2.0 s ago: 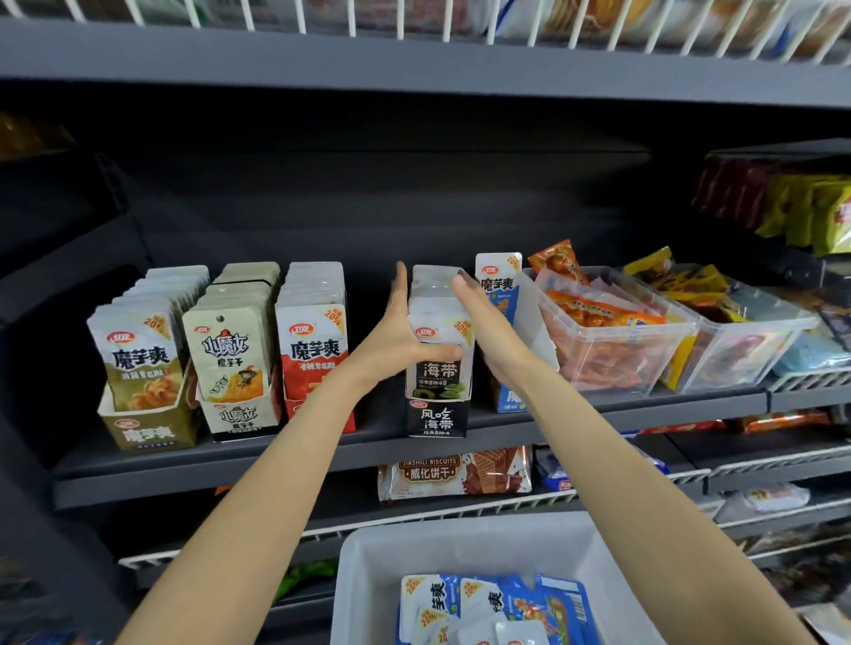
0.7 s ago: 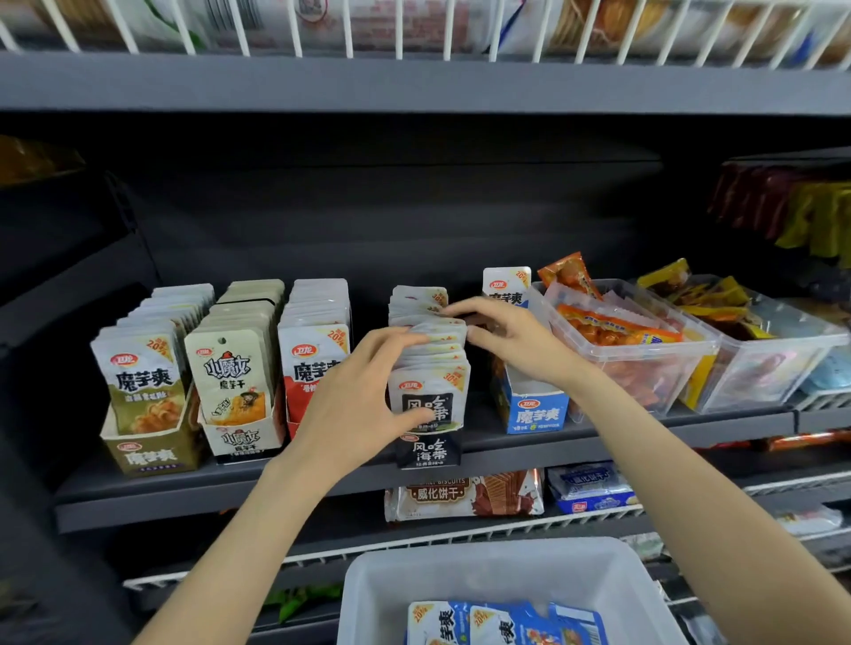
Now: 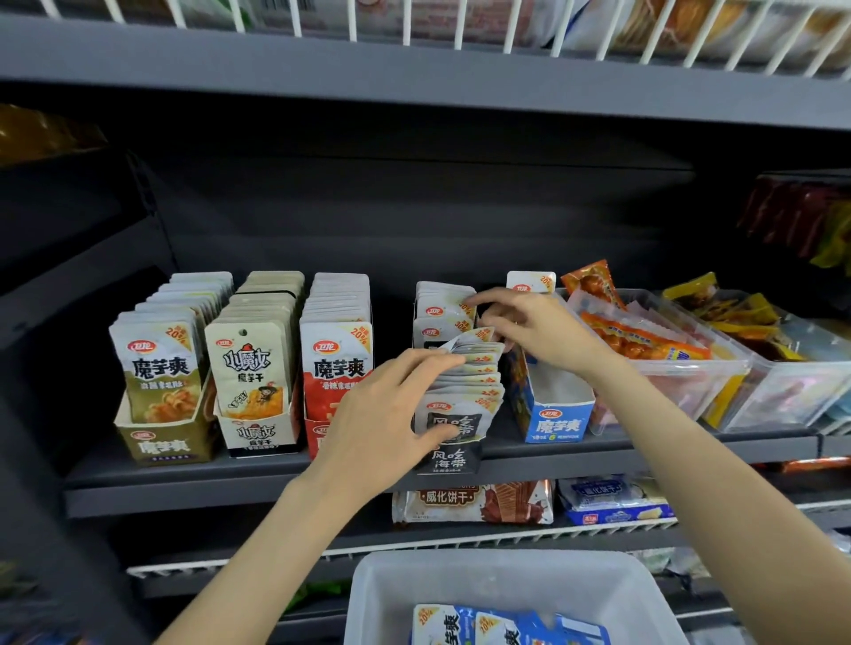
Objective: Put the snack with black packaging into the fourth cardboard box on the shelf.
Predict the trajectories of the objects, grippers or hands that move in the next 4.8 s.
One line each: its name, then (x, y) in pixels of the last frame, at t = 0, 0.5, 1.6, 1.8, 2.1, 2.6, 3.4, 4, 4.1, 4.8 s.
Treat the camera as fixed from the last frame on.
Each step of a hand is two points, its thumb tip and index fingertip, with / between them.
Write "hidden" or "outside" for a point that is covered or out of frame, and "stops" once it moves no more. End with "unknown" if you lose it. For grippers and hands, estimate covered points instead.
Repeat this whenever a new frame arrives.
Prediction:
black cardboard box of seaweed snacks: (449, 432) (451, 424) (439, 412) (440, 411) (445, 410) (464, 414) (459, 416) (459, 410) stops
left hand: (457, 432)/(460, 354) (462, 417)/(459, 327) (440, 292)/(433, 285) (445, 305)/(421, 279) (447, 304)/(443, 271) (454, 297)/(448, 276) (465, 382)/(411, 309) (470, 419)/(425, 310) (465, 419)/(421, 315) (449, 320)/(421, 289)
right hand: (487, 317)/(466, 300) (477, 299)/(475, 300) (459, 274)/(453, 286) (456, 276)/(456, 281) (460, 290)/(461, 273) (461, 288)/(451, 275) (477, 316)/(468, 303) (458, 406)/(482, 302) (449, 407)/(470, 305) (451, 379)/(486, 304)

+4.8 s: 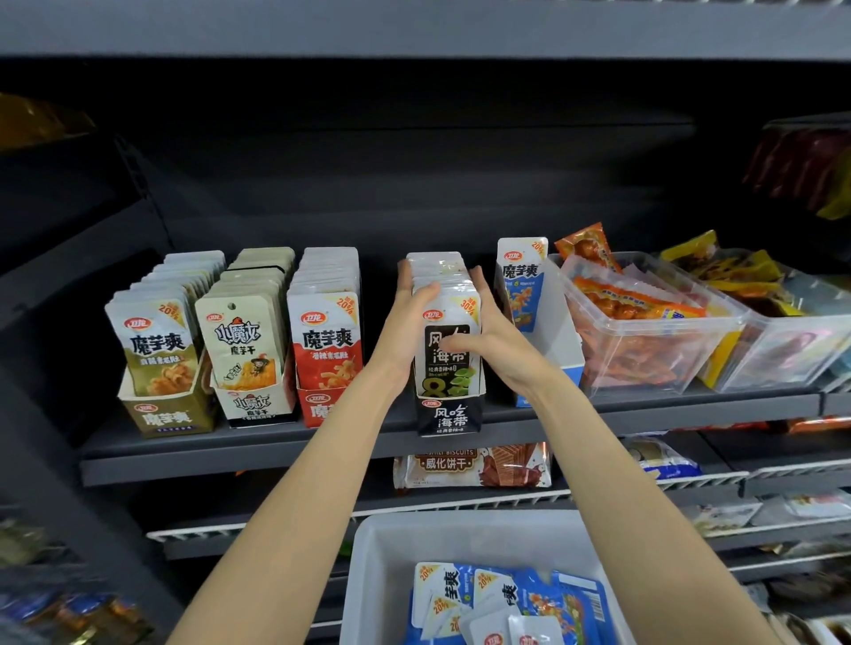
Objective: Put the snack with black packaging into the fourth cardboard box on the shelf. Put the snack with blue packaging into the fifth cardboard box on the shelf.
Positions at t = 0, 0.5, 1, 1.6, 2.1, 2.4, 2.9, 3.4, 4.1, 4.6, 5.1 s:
black cardboard box of seaweed snacks: (448, 375) (438, 363) (405, 358) (397, 364) (389, 357) (383, 349) stops
blue snack packet: hidden hidden hidden hidden hidden hidden hidden hidden (538, 635) (516, 629) (493, 461)
blue snack packet: hidden hidden hidden hidden hidden hidden hidden hidden (592, 644) (582, 636) (613, 537)
left hand: (435, 288)/(408, 259) (437, 368)/(424, 306) (385, 396)/(391, 358) (328, 418)/(369, 380) (356, 389)/(365, 370) (390, 398)/(394, 382) outside/(485, 575) outside/(499, 594) (525, 615)/(507, 597) (508, 568)/(512, 579) (472, 464)/(486, 435)
right hand: (439, 347)/(474, 272) (434, 371)/(459, 303) (396, 357)/(418, 295) (388, 359)/(414, 302) (386, 349)/(413, 302) (453, 407)/(453, 352) outside/(556, 601) outside/(550, 613) (602, 641)/(595, 589) (580, 607)/(586, 581) (624, 513)/(615, 513)

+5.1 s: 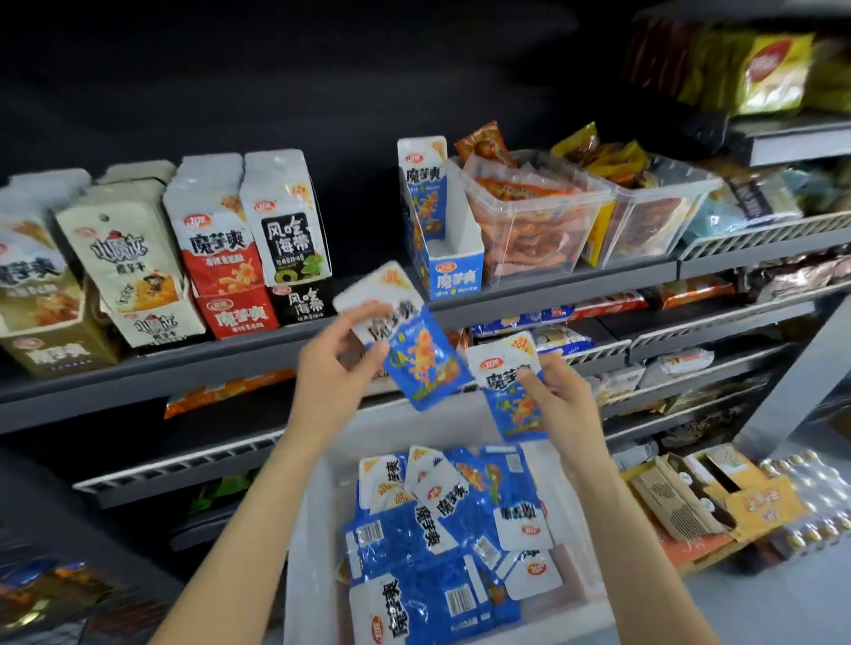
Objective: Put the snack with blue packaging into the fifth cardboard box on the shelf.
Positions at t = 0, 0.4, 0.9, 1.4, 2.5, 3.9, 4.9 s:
blue cardboard display box: (444, 242) (444, 242) (444, 242) (445, 273) (442, 251) stops
blue snack packet: (403, 335) (430, 150) (415, 228) (416, 202) hidden hidden hidden
blue snack packet: (513, 387) (530, 199) (476, 161) (452, 215) (409, 197) (409, 197) hidden
blue snack packet: hidden hidden hidden hidden hidden (401, 478) (427, 148)
blue snack packet: hidden hidden hidden hidden hidden (505, 456) (547, 169)
left hand: (386, 343)/(392, 310) (409, 164)/(422, 133) (401, 244)/(412, 197) (405, 190)/(425, 158) (397, 269)/(410, 261) (392, 463)/(402, 461) (408, 156)/(383, 124)
right hand: (520, 366)/(514, 368) (566, 200)/(576, 188) (509, 152)/(518, 141) (477, 186)/(483, 179) (457, 307)/(445, 299) (505, 438)/(498, 429) (576, 150)/(577, 142)

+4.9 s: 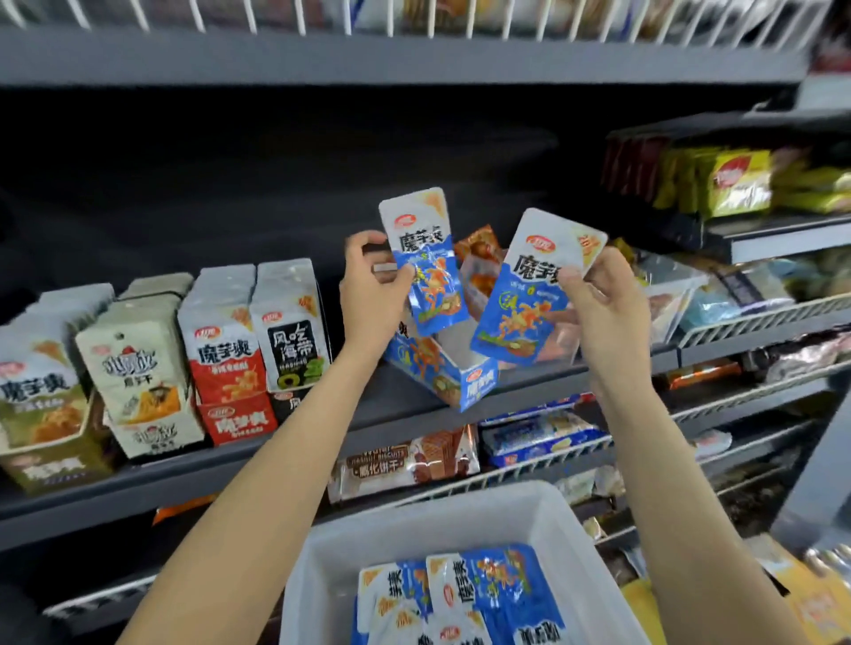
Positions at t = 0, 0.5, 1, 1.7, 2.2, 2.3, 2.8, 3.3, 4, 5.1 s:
blue cardboard display box: (445, 362) (425, 365) stops
blue snack packet: (424, 261) (412, 292) hidden hidden hidden hidden hidden hidden hidden hidden
blue snack packet: (536, 286) (464, 260) (411, 289) (402, 312) (402, 312) (402, 312) (402, 312) (402, 312) (402, 312) hidden
blue snack packet: hidden hidden hidden hidden hidden hidden outside (405, 618) (386, 520) (408, 277)
blue snack packet: hidden hidden hidden outside outside outside outside (506, 588) (499, 481) (423, 339)
left hand: (407, 268)/(384, 242) (400, 276)/(387, 279) (394, 308)/(383, 269) (392, 409)/(400, 397) outside/(409, 603) outside/(413, 611) outside (394, 638)/(391, 589) (358, 508)/(383, 506) (397, 253)/(402, 241)
right hand: (563, 269)/(562, 264) (490, 236)/(496, 238) (431, 263)/(440, 246) (440, 419)/(428, 415) (470, 635)/(486, 580) outside/(481, 609) outside/(477, 596) (515, 577)/(515, 566) (526, 453)/(522, 462) (453, 272)/(433, 264)

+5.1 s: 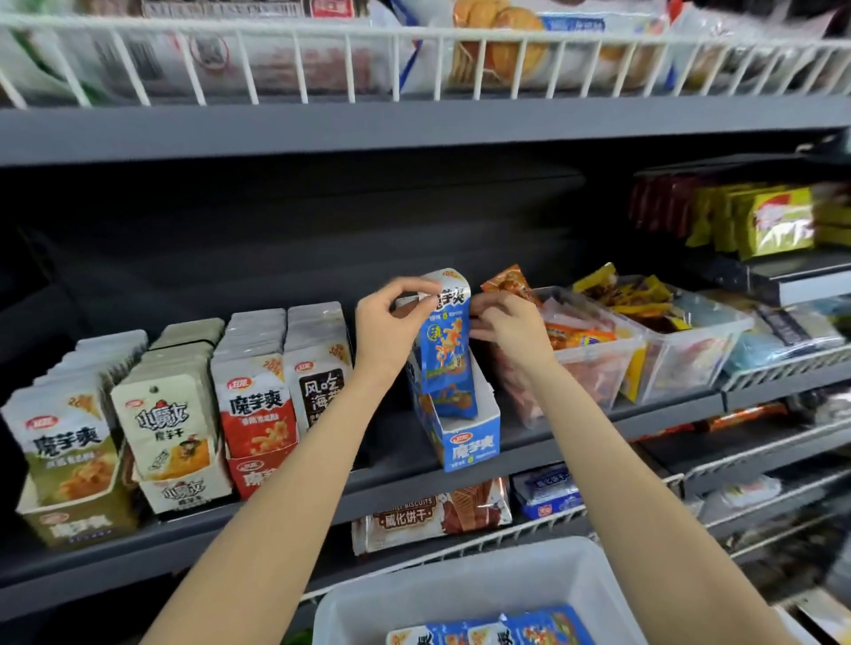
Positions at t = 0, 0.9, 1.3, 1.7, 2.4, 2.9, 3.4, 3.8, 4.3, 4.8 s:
blue snack packet: (443, 326) (441, 360) stops
blue snack packet: hidden hidden hidden hidden hidden outside outside outside (410, 625) (388, 367)
blue snack packet: (525, 630) (525, 630) (525, 630) (525, 630) outside outside outside outside (537, 597) (551, 362)
left hand: (431, 301)/(438, 290) (433, 369)/(422, 313) (438, 378)/(431, 343) (449, 593)/(455, 578) outside outside outside outside outside/(407, 618) (374, 332)/(361, 327)
right hand: (485, 316)/(466, 308) (456, 332)/(463, 307) (488, 375)/(478, 350) (532, 620)/(517, 601) outside/(523, 625) outside/(538, 630) outside outside/(550, 642) (544, 576)/(546, 577) (564, 355)/(564, 346)

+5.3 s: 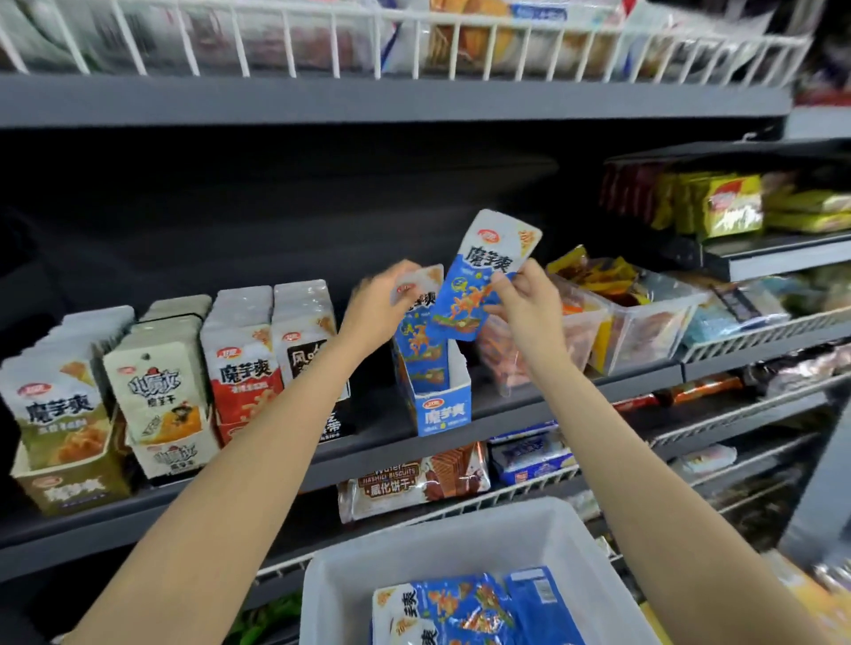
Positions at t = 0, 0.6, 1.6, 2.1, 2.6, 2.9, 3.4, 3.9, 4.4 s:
blue snack packet: (481, 274) (419, 327) (422, 370) (422, 370) (422, 370) (422, 370) (422, 370) hidden hidden
blue snack packet: hidden hidden outside outside (433, 622) (407, 514) (405, 297) (413, 319) (416, 368)
blue snack packet: hidden hidden outside outside (519, 568) (530, 516) (519, 327) (495, 275) (439, 297)
left hand: (417, 289)/(419, 277) (391, 309)/(393, 274) (431, 638)/(428, 585) outside (403, 580)/(400, 575) (387, 464)/(382, 463) (385, 273)/(372, 272) (398, 281)/(392, 278) (395, 302)/(405, 288)
right hand: (496, 276)/(494, 268) (436, 318)/(448, 305) outside/(462, 612) outside/(454, 621) (529, 560)/(532, 561) (540, 488)/(536, 494) (541, 317)/(548, 319) (517, 276)/(530, 275) (463, 282)/(469, 289)

